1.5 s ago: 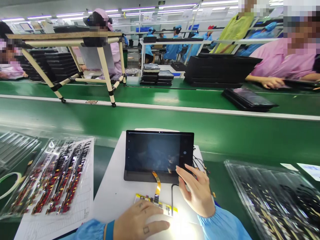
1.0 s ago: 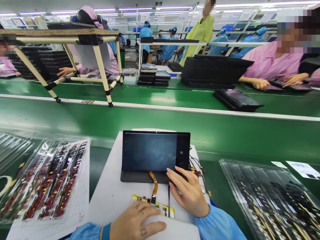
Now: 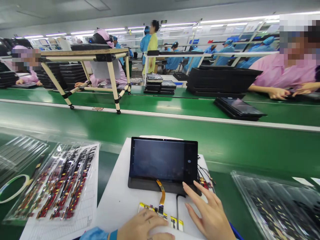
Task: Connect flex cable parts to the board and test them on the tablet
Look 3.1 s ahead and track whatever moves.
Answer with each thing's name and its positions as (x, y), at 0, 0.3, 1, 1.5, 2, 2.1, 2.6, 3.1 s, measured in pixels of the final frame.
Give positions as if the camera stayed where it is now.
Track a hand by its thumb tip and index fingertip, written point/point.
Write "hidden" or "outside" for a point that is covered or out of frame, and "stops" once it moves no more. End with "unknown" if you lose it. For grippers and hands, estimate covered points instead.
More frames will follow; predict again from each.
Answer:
white foam pad: (175, 235) (175, 237) outside outside outside outside outside (190, 239)
left hand: outside/(170, 234) outside/(171, 236) outside outside/(171, 236) outside/(167, 239) outside/(166, 236) outside/(161, 235) outside/(170, 232)
right hand: (189, 200)/(186, 184) (186, 200)/(182, 185) (189, 201)/(185, 190) (199, 200)/(190, 192) unknown

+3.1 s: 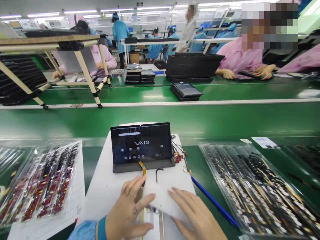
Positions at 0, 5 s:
white foam pad: (166, 199) (186, 197)
right hand: (173, 213)/(165, 191) (220, 179)/(221, 167)

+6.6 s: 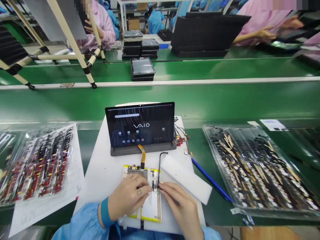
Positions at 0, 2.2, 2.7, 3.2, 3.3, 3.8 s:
white foam pad: (186, 179) (161, 194) (168, 194) (170, 191) (169, 193) (167, 195)
left hand: (148, 190)/(152, 191) (153, 205)/(154, 178) (147, 200)/(152, 178) (143, 196)/(151, 180) (143, 198)/(152, 181) (141, 195)/(153, 180)

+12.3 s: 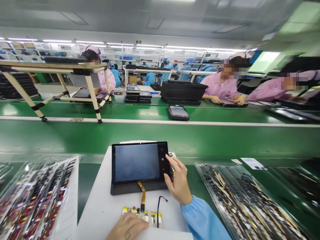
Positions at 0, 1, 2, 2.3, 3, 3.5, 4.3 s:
white foam pad: hidden (160, 237) outside outside outside (164, 239) outside
right hand: (165, 172)/(169, 157) (165, 184)/(163, 171) (166, 185)/(162, 174) (157, 194)/(152, 179) (167, 193)/(164, 178) (165, 195)/(164, 178) (181, 198)/(170, 182)

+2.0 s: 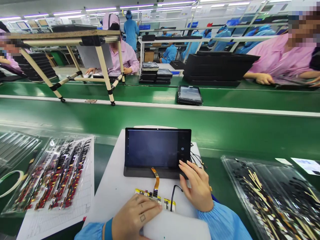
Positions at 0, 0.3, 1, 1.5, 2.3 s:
left hand: outside/(165, 207) outside/(165, 208) outside/(165, 207) (158, 234)/(165, 207) (155, 236)/(162, 205)
right hand: (182, 174)/(179, 164) (171, 181)/(167, 167) (182, 183)/(181, 169) (180, 184)/(181, 168) (200, 191)/(189, 173)

